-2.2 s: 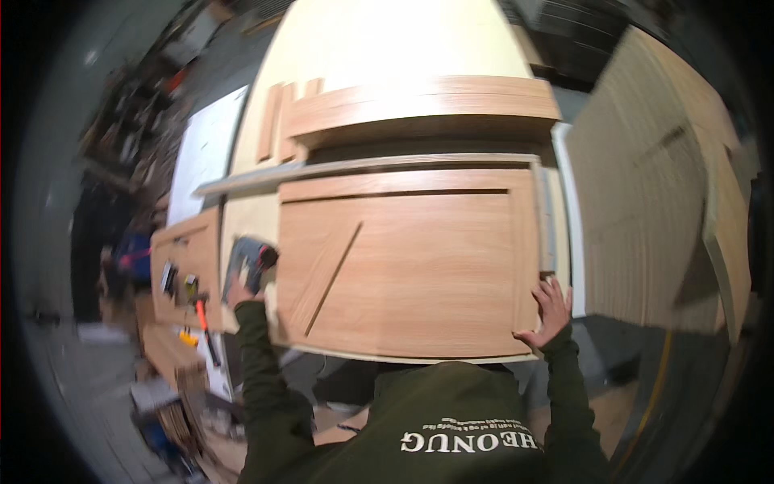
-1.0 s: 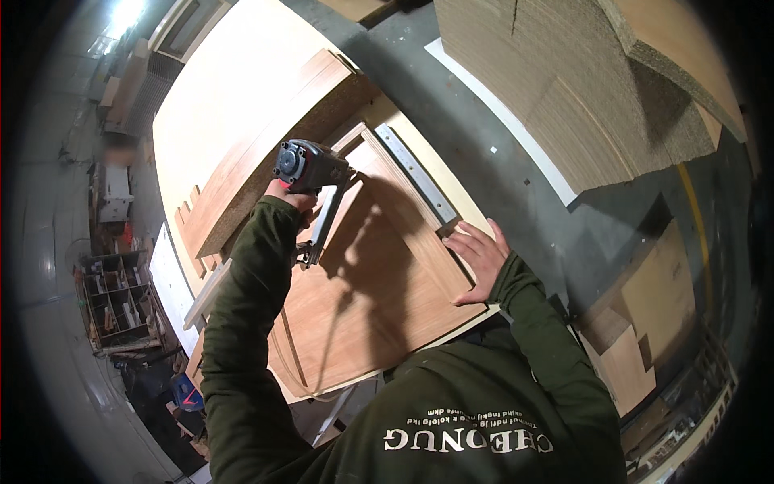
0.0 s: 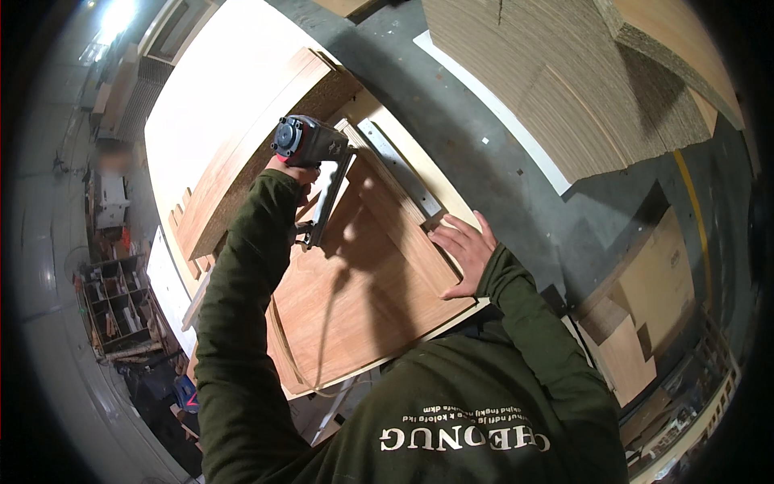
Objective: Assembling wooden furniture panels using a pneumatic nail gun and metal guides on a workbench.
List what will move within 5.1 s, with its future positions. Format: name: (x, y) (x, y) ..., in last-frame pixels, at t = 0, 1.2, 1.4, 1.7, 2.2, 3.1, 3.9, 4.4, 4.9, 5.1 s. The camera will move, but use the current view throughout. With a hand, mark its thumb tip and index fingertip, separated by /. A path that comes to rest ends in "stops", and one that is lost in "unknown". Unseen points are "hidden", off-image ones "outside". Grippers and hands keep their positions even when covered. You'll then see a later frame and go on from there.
gray pneumatic nail gun: (314, 157) (303, 177) (306, 176) (341, 217) (359, 226) (347, 243) (393, 285) (381, 300) (422, 312) (322, 351)
left hand: (319, 173)/(316, 169) (309, 192)/(305, 188) (314, 191)/(310, 185) (346, 237)/(346, 224) (369, 246)/(363, 240) (357, 263)/(352, 251) (398, 305)/(408, 283) (387, 320)/(394, 297) (401, 336)/(396, 318) (301, 366)/(311, 353)

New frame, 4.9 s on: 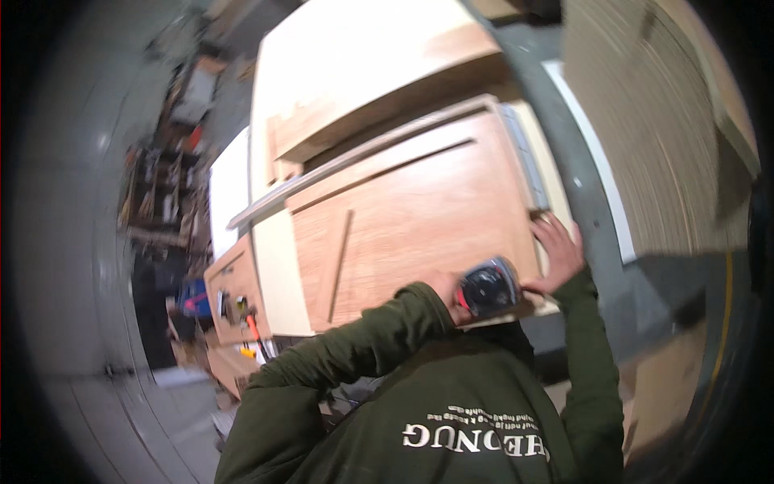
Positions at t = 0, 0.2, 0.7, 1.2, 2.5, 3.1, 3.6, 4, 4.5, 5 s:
gray pneumatic nail gun: (486, 290) (368, 298) (267, 295) stops
short wooden trim strip: (334, 265) (334, 265) (304, 277) (287, 275) (279, 277) (268, 283) (279, 276) (281, 284) (285, 284) (289, 272)
left hand: (460, 307)/(459, 289) (340, 305)/(355, 297) (297, 303)/(272, 293) (344, 297)/(315, 267) (330, 296)/(305, 275) (330, 294)/(305, 274) (328, 295)/(305, 276) (328, 293)/(305, 273) (328, 291)/(307, 273) (286, 313)/(258, 301)
right hand: (523, 280)/(533, 223) (529, 281)/(538, 217) (351, 275)/(341, 231) (330, 247)/(332, 219) (332, 257)/(325, 225) unknown

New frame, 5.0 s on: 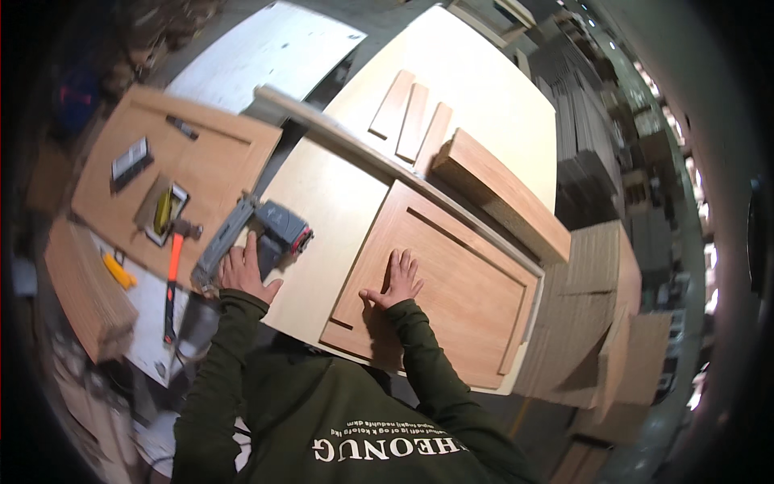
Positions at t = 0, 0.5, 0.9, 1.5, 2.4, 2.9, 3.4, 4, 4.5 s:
gray pneumatic nail gun: (258, 240) (280, 202) (363, 169) (366, 167) (368, 172) (357, 169) (336, 227) (327, 232) (316, 221)
short wooden trim strip: (369, 261) (390, 259) (398, 259) (400, 258) (401, 263) (400, 264) (399, 264) (399, 265) hidden
left hand: (274, 280)/(249, 233) (280, 231)/(286, 213) (365, 185)/(365, 181) (371, 185)/(371, 182) (375, 192)/(377, 188) (368, 190)/(366, 185) (344, 252)/(351, 241) (338, 255)/(345, 246) (329, 247)/(332, 236)

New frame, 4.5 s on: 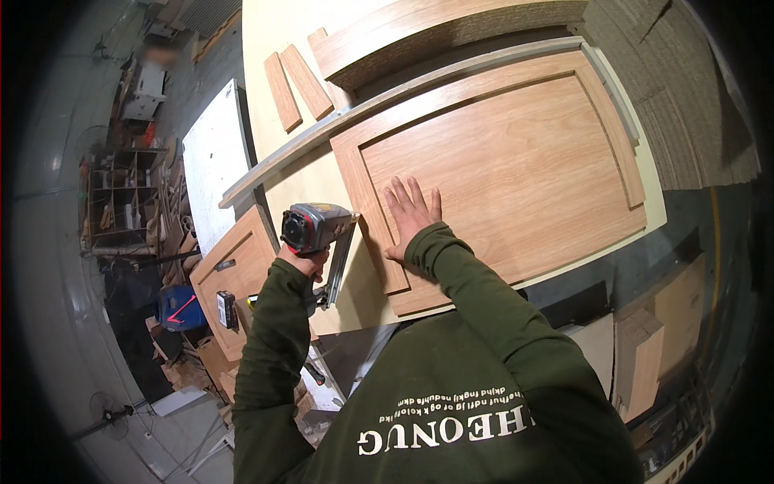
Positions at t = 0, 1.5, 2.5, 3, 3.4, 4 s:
gray pneumatic nail gun: (319, 235) (364, 311) (350, 310) (327, 253) (319, 259) (319, 259)
long wooden trim strip: (445, 11) (445, 11) (445, 11) (445, 11) (466, 15) (459, 10)
left hand: (328, 252)/(326, 240) (365, 331)/(371, 307) (355, 335)/(359, 307) (342, 270)/(322, 257) (371, 80)/(346, 61) (349, 75)/(345, 72)

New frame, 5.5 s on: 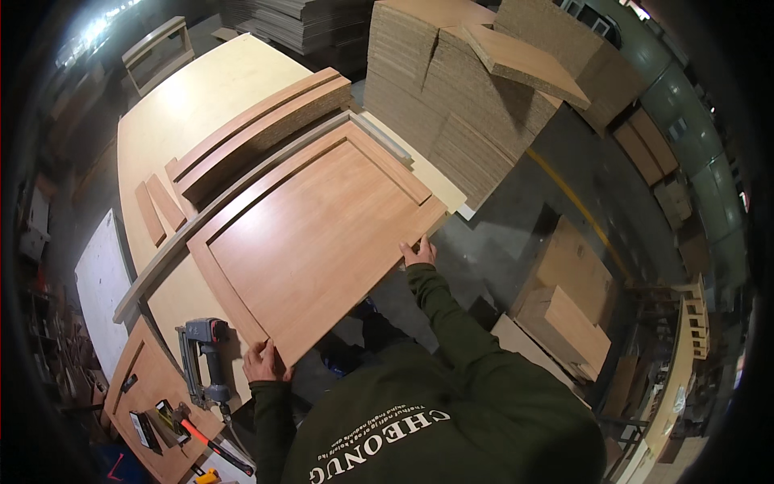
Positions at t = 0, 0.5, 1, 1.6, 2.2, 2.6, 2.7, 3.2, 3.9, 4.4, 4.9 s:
long wooden trim strip: (359, 288) (363, 278) (358, 287) (365, 284) (345, 291) stops
left hand: (288, 370)/(268, 343) (267, 356)/(251, 352) (265, 363)/(256, 357) (273, 353)/(254, 347) (277, 352)/(261, 350) (279, 354)/(262, 353) (279, 354)/(262, 353) (276, 355)/(261, 352) (271, 358)/(260, 355) (271, 357)/(262, 355) (268, 363)/(257, 359)
right hand: (405, 242)/(425, 235) (436, 212)/(450, 199) (433, 210)/(436, 200) (444, 197)/(445, 191) (323, 327)/(298, 311) stops

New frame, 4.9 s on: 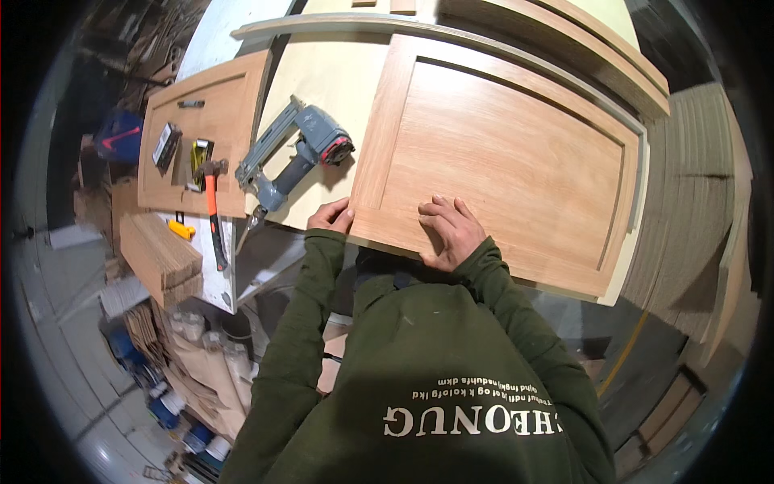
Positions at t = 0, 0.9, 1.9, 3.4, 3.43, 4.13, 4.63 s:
gray pneumatic nail gun: (294, 151) (312, 233) (334, 237) (318, 264) (318, 265) (335, 282) (414, 254)
left hand: (347, 212)/(341, 197) (296, 267)/(302, 232) (321, 272)/(313, 248) (315, 290)/(312, 265) (315, 289)/(312, 265) (344, 295)/(355, 273) (406, 280)/(400, 254)
right hand: (431, 253)/(426, 219) (426, 252)/(425, 221) (430, 253)/(427, 220) (429, 252)/(425, 220) (429, 251)/(425, 220) (446, 258)/(452, 225) (568, 290)/(585, 265)

